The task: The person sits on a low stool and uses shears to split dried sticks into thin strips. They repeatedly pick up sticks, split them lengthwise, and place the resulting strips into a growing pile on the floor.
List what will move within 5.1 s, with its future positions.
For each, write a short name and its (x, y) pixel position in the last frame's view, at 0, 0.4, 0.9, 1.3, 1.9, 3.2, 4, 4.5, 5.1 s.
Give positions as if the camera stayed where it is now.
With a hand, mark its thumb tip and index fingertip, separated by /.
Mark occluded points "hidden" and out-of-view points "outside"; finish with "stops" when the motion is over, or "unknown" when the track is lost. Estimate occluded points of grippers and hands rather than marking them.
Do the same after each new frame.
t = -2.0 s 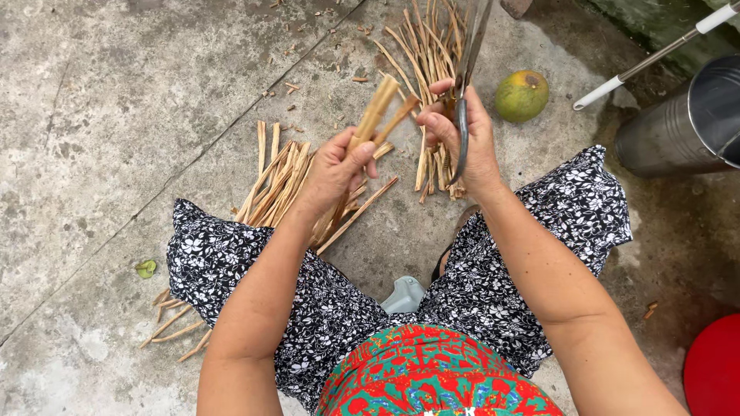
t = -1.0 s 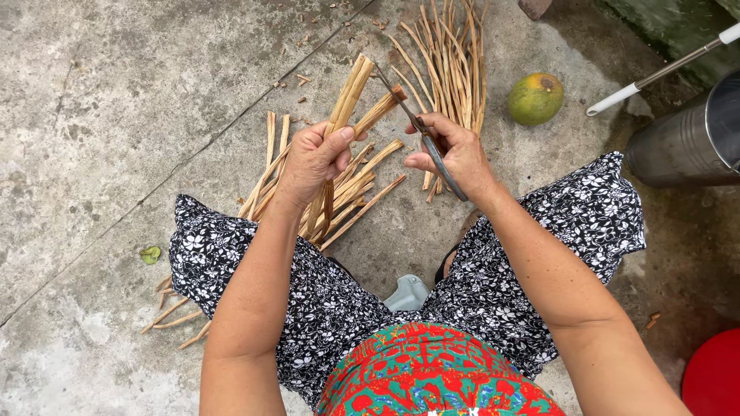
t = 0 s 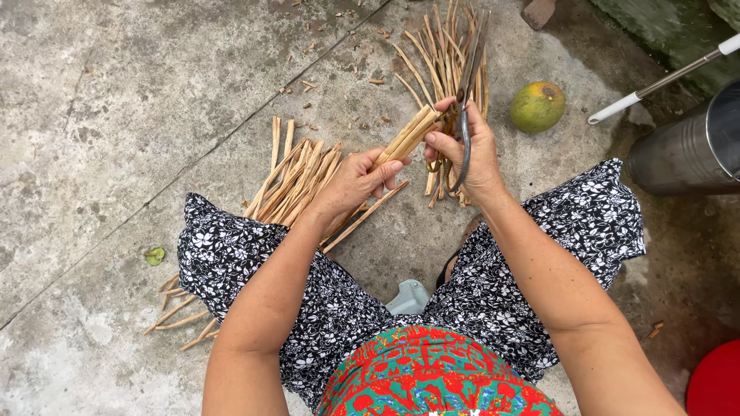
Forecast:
large metal shears: (462, 102) (463, 102) (519, 80) (591, 70) (524, 93) (481, 90) (473, 71) (451, 93) (460, 85)
small bunch of dried stalks: (370, 171) (371, 173) (376, 156) (370, 137) (335, 127) (284, 148) (270, 156) (300, 157) (294, 151)
left hand: (400, 164)/(408, 162) (405, 170)/(404, 172) (381, 170)/(379, 153) (333, 151)/(330, 154) (402, 159)/(416, 158) (288, 156)/(299, 158) (274, 168)/(287, 168) (299, 173)/(310, 172) (293, 164)/(305, 169)
right hand: (428, 133)/(438, 109) (433, 130)/(443, 106) (475, 101)/(492, 84) (541, 78)/(563, 64) (483, 108)/(499, 94) (459, 113)/(468, 82) (449, 93)/(456, 80) (431, 118)/(438, 96) (437, 108)/(443, 96)

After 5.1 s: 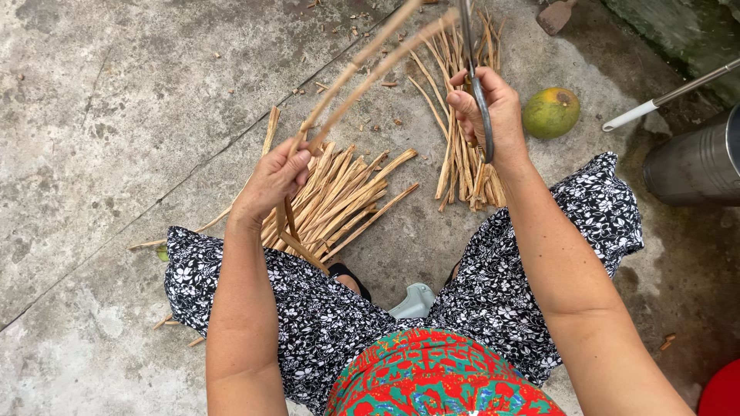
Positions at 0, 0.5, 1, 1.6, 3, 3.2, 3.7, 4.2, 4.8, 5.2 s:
large metal shears: (472, 72) (383, 163) (384, 186) (501, 146) (541, 149) (535, 147) (503, 148) (522, 114) (523, 107) (518, 105)
small bunch of dried stalks: (306, 139) (292, 140) (257, 123) (492, 105) hidden hidden hidden hidden hidden hidden
pair of long curved dried stalks: (228, 210) (228, 210) (228, 210) (228, 210) (228, 210) (212, 91) (229, 39) (343, 110) (417, 194) (379, 183)
left hand: (306, 151)/(317, 158) (250, 98)/(276, 97) (226, 93)/(253, 87) (279, 119)/(273, 109) (285, 157)/(244, 138) (300, 165)/(272, 150) (303, 135)/(306, 138) (366, 112)/(379, 121) (427, 183)/(433, 174) (402, 161)/(396, 152)
right hand: (449, 94)/(454, 84) (365, 195)/(366, 156) (368, 205)/(371, 192) (489, 148)/(506, 138) (524, 177)/(543, 149) (519, 169)/(533, 148) (488, 170)/(496, 142) (494, 142)/(506, 108) (481, 143)/(499, 106) (480, 136)/(490, 104)

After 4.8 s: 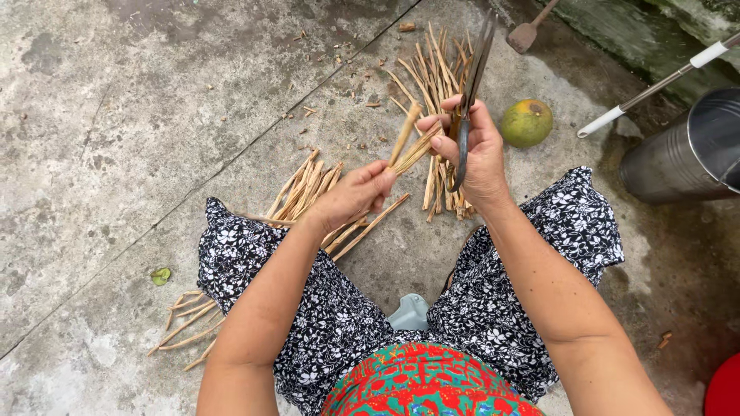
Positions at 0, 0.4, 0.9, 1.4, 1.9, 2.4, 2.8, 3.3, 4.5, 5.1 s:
large metal shears: (465, 106) (463, 106) (417, 149) (409, 145) (418, 135) (445, 118) (441, 117) (543, 82) (413, 122) (383, 153)
pair of long curved dried stalks: (376, 179) (340, 166) (325, 166) (321, 165) (318, 166) (358, 179) (366, 188) (403, 141) (209, 149) (198, 155)
left hand: (396, 179)/(403, 173) (371, 159)/(367, 152) (349, 157)/(345, 150) (344, 154)/(342, 149) (339, 153)/(338, 146) (388, 178)/(379, 162) (401, 187)/(389, 169) (335, 171)/(334, 174) (184, 140)/(201, 130) (164, 148)/(175, 135)
right hand: (434, 139)/(447, 107) (434, 134)/(441, 107) (405, 177)/(406, 146) (399, 174)/(404, 155) (404, 159)/(410, 149) (412, 143)/(424, 121) (417, 139)/(426, 116) (500, 90)/(517, 78) (402, 135)/(401, 134) (377, 166)/(373, 170)

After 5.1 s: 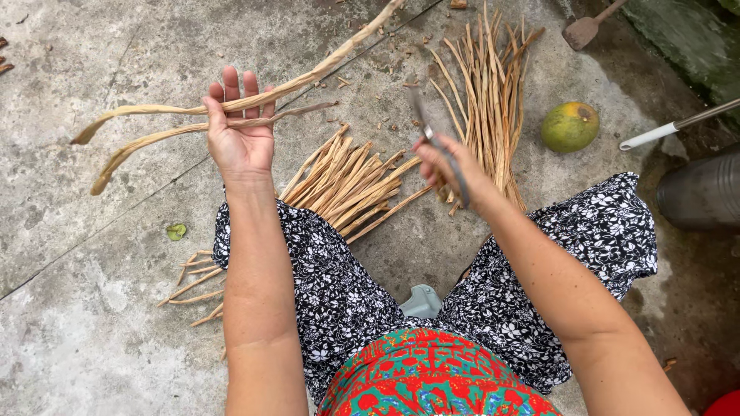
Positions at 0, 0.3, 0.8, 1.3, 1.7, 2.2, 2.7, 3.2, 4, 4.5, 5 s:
large metal shears: (429, 136) (397, 161) (398, 159) (396, 164) (398, 189) (408, 161) (434, 147) (501, 164) (502, 184) (534, 186) (561, 124)
pair of long curved dried stalks: (237, 112) (261, 104) (278, 102) (268, 102) (271, 78) (396, 168) (357, 113) (496, 129) hidden hidden hidden
thick bundle of dried stalks: hidden hidden hidden hidden hidden hidden hidden hidden hidden (300, 218) (311, 188)
left hand: (202, 100)/(215, 87) (236, 88)/(251, 76) (270, 85)/(290, 77) (267, 86)/(285, 78) (289, 83)/(292, 87) (373, 180)/(370, 167) (314, 137)/(301, 120) (272, 149)/(275, 154) (310, 193)/(304, 187) (326, 227)/(311, 213) (333, 190)/(320, 183)
right hand: (421, 150)/(415, 153) (390, 170)/(384, 174) (390, 166)/(382, 176) (385, 173)/(381, 180) (387, 207)/(393, 198) (404, 178)/(404, 148) (423, 160)/(424, 135) (494, 178)/(506, 159) (493, 201)/(509, 180) (519, 198)/(543, 179) (541, 138)/(556, 119)

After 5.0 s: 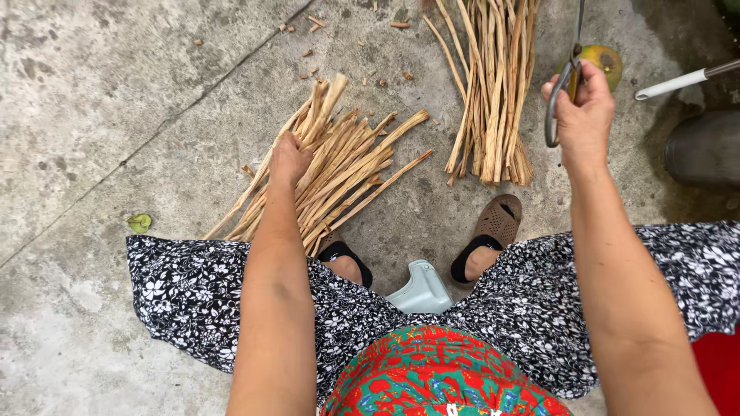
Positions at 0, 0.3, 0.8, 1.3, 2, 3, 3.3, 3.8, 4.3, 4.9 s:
large metal shears: (573, 64) (568, 73) (513, 60) (539, 50) (525, 46) (530, 43) (545, 45) (549, 45) (452, 112) (451, 109)
thick bundle of dried stalks: (289, 144) (293, 113) (341, 119) (405, 146) (398, 141) (390, 139) (388, 141) (366, 128) (341, 118) (332, 118)
left hand: (315, 145)/(298, 138) (316, 111)/(313, 94) (359, 116)/(364, 113) (413, 153)/(425, 140) (423, 136)/(432, 115) (410, 134)/(417, 139) (404, 139)/(409, 143) (389, 125)/(395, 126) (357, 102)/(371, 114) (358, 112)/(358, 74)
right hand: (549, 82)/(568, 58) (552, 98)/(556, 74) (491, 92)/(494, 59) (490, 87)/(495, 55) (471, 90)/(492, 46) (466, 83)/(495, 49) (495, 74)/(525, 47) (498, 74)/(520, 37) (431, 151)/(435, 109) (432, 147)/(441, 103)

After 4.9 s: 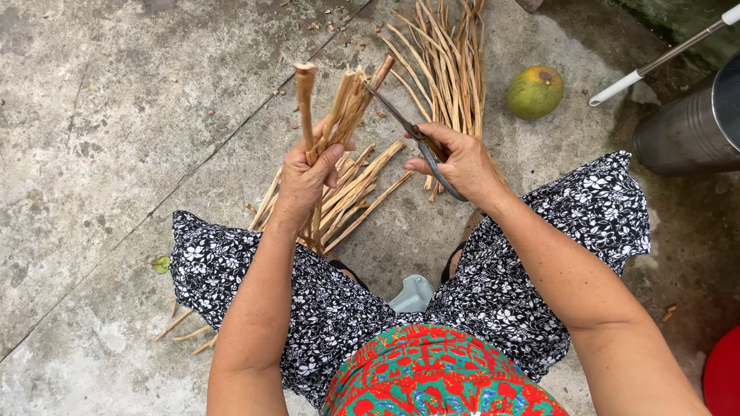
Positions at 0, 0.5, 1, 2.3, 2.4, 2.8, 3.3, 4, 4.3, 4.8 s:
large metal shears: (416, 135) (413, 136) (408, 138) (423, 126) (421, 124) (426, 121) (414, 140) (412, 140) (409, 140) (443, 108)
thick bundle of dried stalks: (318, 156) (313, 157) (314, 163) (311, 164) (309, 162) (298, 164) (310, 173) (310, 173) (308, 170) (320, 168)
left hand: (339, 149)/(336, 119) (338, 149)/(338, 129) (342, 152)/(343, 136) (330, 154)/(336, 135) (327, 152)/(332, 131) (323, 154)/(325, 134) (338, 168)/(343, 153) (335, 166)/(341, 153) (335, 164)/(339, 154) (339, 161)/(346, 157)
right hand: (405, 168)/(409, 133) (402, 169)/(405, 142) (396, 172)/(404, 142) (408, 159)/(416, 128) (407, 159)/(416, 136) (407, 152)/(413, 131) (398, 173)/(403, 138) (400, 176)/(401, 137) (399, 173)/(402, 146) (419, 131)/(425, 105)

